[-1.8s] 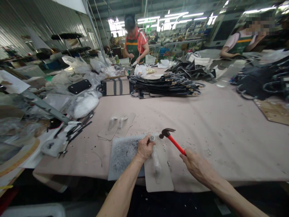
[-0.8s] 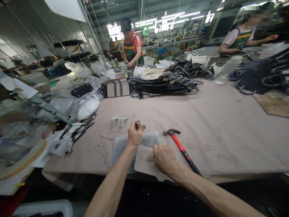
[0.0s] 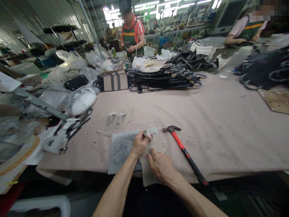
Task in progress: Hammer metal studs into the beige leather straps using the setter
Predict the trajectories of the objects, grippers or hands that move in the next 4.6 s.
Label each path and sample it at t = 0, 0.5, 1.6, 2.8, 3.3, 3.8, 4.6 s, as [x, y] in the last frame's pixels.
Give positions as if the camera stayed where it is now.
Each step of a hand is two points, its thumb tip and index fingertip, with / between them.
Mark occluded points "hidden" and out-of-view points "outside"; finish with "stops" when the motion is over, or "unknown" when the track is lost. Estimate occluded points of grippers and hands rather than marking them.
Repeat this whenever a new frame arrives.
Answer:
red-handled claw hammer: [184, 151] [184, 151] [188, 121] [182, 150] stops
metal stud setter: [147, 134] [148, 135] [150, 138] [140, 131] hidden hidden [131, 140]
beige leather panel with handle: [122, 120] [122, 120] [122, 120] [122, 120] [122, 120] [122, 120] [142, 115]
left hand: [151, 137]/[150, 134] [152, 139]/[152, 137] [152, 143]/[154, 140] [144, 133]/[141, 132] unknown
right hand: [149, 155]/[151, 154] [150, 153]/[151, 152] [188, 138]/[194, 143] [159, 160]/[151, 157] unknown

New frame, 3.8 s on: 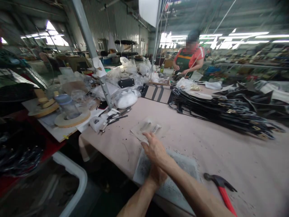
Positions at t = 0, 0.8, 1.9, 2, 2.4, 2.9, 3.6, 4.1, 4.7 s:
red-handled claw hammer: [226, 198] [226, 198] [226, 198] [226, 198] [232, 215] [245, 189] [233, 193] outside outside
metal stud setter: hidden [165, 157] [186, 158] [187, 158] [188, 159] [190, 161] [191, 163] [191, 163] [185, 144]
beige leather panel with handle: [156, 131] [188, 137] [193, 198] [193, 198] [193, 198] [193, 198] [193, 198] [194, 201] [193, 203]
left hand: [168, 165]/[168, 160] [169, 162]/[168, 158] [193, 163]/[188, 158] [193, 163]/[189, 159] [192, 165]/[190, 160] [192, 168]/[193, 164] [191, 169]/[193, 166] [195, 171]/[194, 165] [194, 152]/[186, 145]
right hand: [143, 143]/[142, 134] [186, 131]/[188, 129] [210, 193]/[207, 184] [225, 202]/[225, 195] outside [244, 199]/[245, 212] [235, 202]/[241, 213] [212, 206]/[201, 186] [200, 187]/[197, 184]

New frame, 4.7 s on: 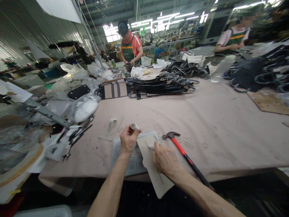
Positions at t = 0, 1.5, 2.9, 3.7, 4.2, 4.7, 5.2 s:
red-handled claw hammer: [184, 155] [184, 158] [179, 150] stops
metal stud setter: [135, 127] [151, 138] [152, 139] hidden hidden [134, 146] [132, 144]
beige leather panel with handle: [154, 164] [158, 165] [159, 167] [101, 161] hidden hidden hidden
beige leather panel with handle: [111, 128] [111, 128] [111, 128] [111, 128] [111, 128] [111, 129] [154, 155]
left hand: [141, 130]/[137, 127] [155, 142]/[155, 140] [156, 144]/[155, 141] unknown
right hand: [156, 150]/[155, 149] [180, 156]/[181, 157] [166, 155]/[160, 145] [111, 150]/[109, 139] [103, 143]/[103, 134] [107, 124]/[108, 123] [154, 148]/[154, 135]

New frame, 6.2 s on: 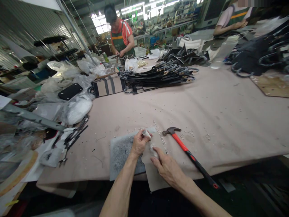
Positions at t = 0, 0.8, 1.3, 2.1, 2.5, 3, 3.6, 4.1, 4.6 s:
red-handled claw hammer: [186, 151] [185, 154] [169, 135] [175, 139] [186, 150] [186, 150] [182, 146] [174, 131] [195, 115]
metal stud setter: [146, 133] [148, 136] [148, 138] [150, 137] [138, 129] [144, 132] [146, 133] [149, 134] [151, 135]
beige leather panel with handle: [156, 163] [158, 164] [158, 164] [158, 164] [149, 165] [157, 162] [159, 161] stops
left hand: [150, 136]/[148, 133] [151, 141]/[151, 137] [151, 141]/[152, 139] [153, 142]/[153, 139] [145, 130]/[141, 128] [150, 135]/[147, 131] [151, 135]/[148, 132] [152, 139]/[153, 136] [152, 139]/[153, 137]
right hand: [153, 157]/[153, 149] [179, 154]/[180, 152] [174, 139]/[180, 144] [178, 149]/[173, 140] [157, 155]/[152, 155] [149, 153]/[151, 148] [183, 149]/[186, 149] [174, 140]/[179, 145] [185, 129]/[188, 132]

